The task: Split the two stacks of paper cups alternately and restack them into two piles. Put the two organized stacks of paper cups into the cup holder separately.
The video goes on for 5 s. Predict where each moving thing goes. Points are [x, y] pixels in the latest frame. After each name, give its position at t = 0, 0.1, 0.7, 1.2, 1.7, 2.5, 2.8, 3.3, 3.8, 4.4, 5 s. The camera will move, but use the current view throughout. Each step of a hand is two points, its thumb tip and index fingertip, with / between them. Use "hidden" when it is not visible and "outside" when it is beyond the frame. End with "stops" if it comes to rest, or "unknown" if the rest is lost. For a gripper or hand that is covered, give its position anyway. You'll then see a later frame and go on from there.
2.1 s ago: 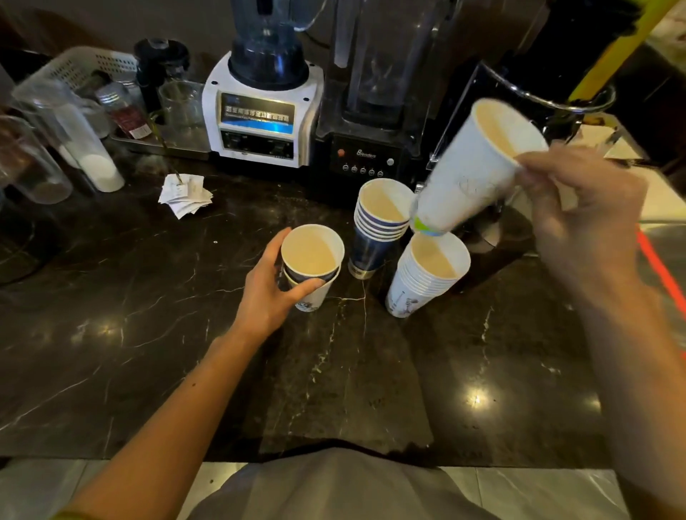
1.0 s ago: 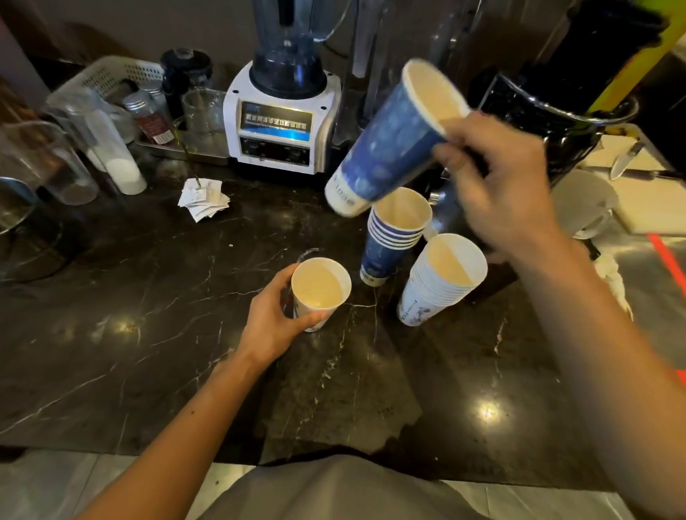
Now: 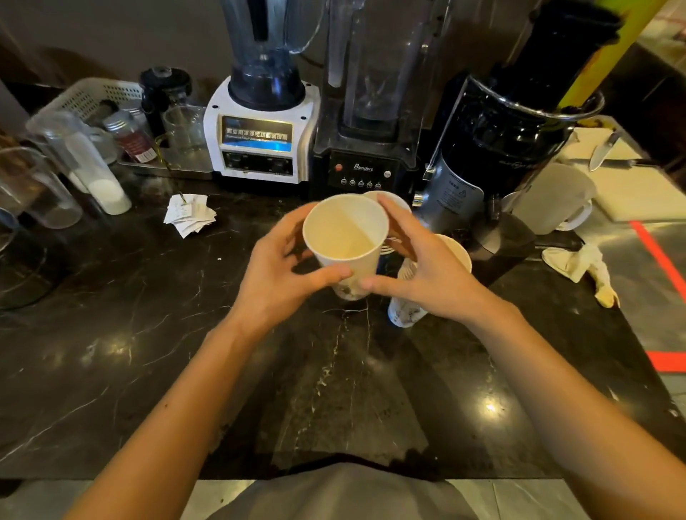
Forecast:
stack of blue paper cups: [390, 212] [390, 212] [390, 212] [396, 232] [471, 258] outside outside outside hidden hidden hidden
stack of white paper cups: [418, 292] [418, 292] [418, 292] [439, 276] [512, 306] outside outside hidden hidden hidden hidden
white printed paper cup: [347, 244] [377, 235] [465, 249] hidden hidden hidden hidden hidden hidden hidden hidden
left hand: [353, 272]/[331, 205] [380, 263]/[358, 191] [389, 255]/[359, 185] [385, 264]/[358, 205] [435, 298]/[419, 235] outside outside outside unknown
right hand: [363, 279]/[379, 202] [373, 274]/[394, 202] [446, 279]/[496, 216] [409, 303]/[473, 249] [462, 322]/[534, 292] outside unknown

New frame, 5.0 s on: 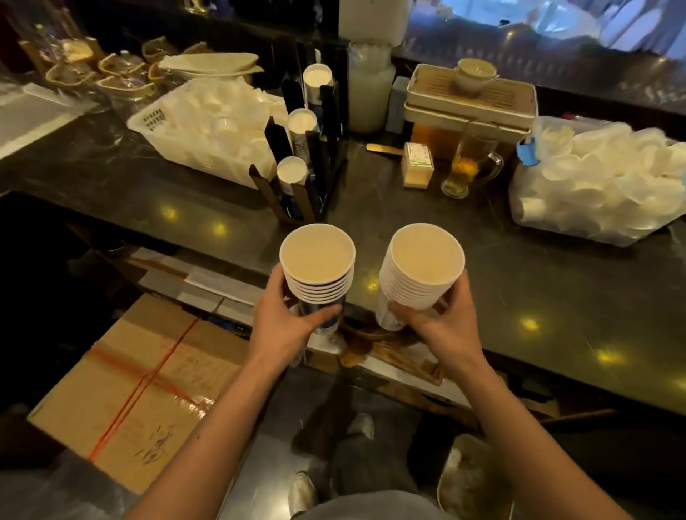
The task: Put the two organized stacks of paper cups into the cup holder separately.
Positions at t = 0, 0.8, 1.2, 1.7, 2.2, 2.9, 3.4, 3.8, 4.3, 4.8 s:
stack of blue paper cups: [318, 277] [326, 215] [315, 213] [286, 206] [298, 178] [290, 150] [291, 178] [285, 174] [290, 166] [290, 166]
stack of white paper cups: [418, 274] [399, 198] [379, 179] [379, 179] [379, 179] [379, 179] [379, 179] [379, 179] [379, 179] [399, 197]
left hand: [340, 305]/[303, 252] [328, 239]/[310, 187] [318, 231]/[299, 178] [270, 159]/[269, 135] [280, 118]/[275, 152] [279, 140]/[269, 149] [278, 144]/[285, 163] [270, 161]/[278, 151] [317, 153]/[319, 133] [395, 231]/[388, 165]
right hand: [390, 300]/[436, 245] [379, 224]/[419, 191] [364, 226]/[391, 189] [293, 182]/[313, 130] [301, 124]/[298, 155] [308, 137]/[309, 161] [307, 159]/[313, 183] [288, 164]/[293, 150] [365, 147]/[379, 121] [398, 217]/[432, 175]

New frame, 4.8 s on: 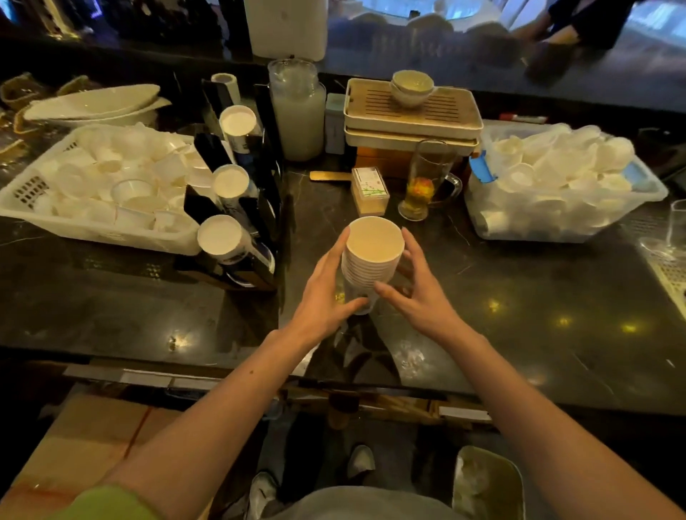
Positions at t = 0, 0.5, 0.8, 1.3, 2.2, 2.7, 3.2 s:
stack of white paper cups: [370, 263] [356, 242] [294, 199] [232, 166] [237, 187] [217, 166] [212, 165]
left hand: [373, 301]/[349, 227] [358, 259]/[308, 189] [269, 161]/[233, 116] [195, 114]/[206, 166] [213, 161]/[230, 179] [207, 141]/[238, 153] [206, 145]/[214, 137]
right hand: [374, 286]/[402, 228] [369, 242]/[380, 186] [307, 158]/[301, 118] [244, 139]/[243, 170] [250, 157]/[254, 185] [222, 143]/[226, 157] [248, 155]/[258, 161]

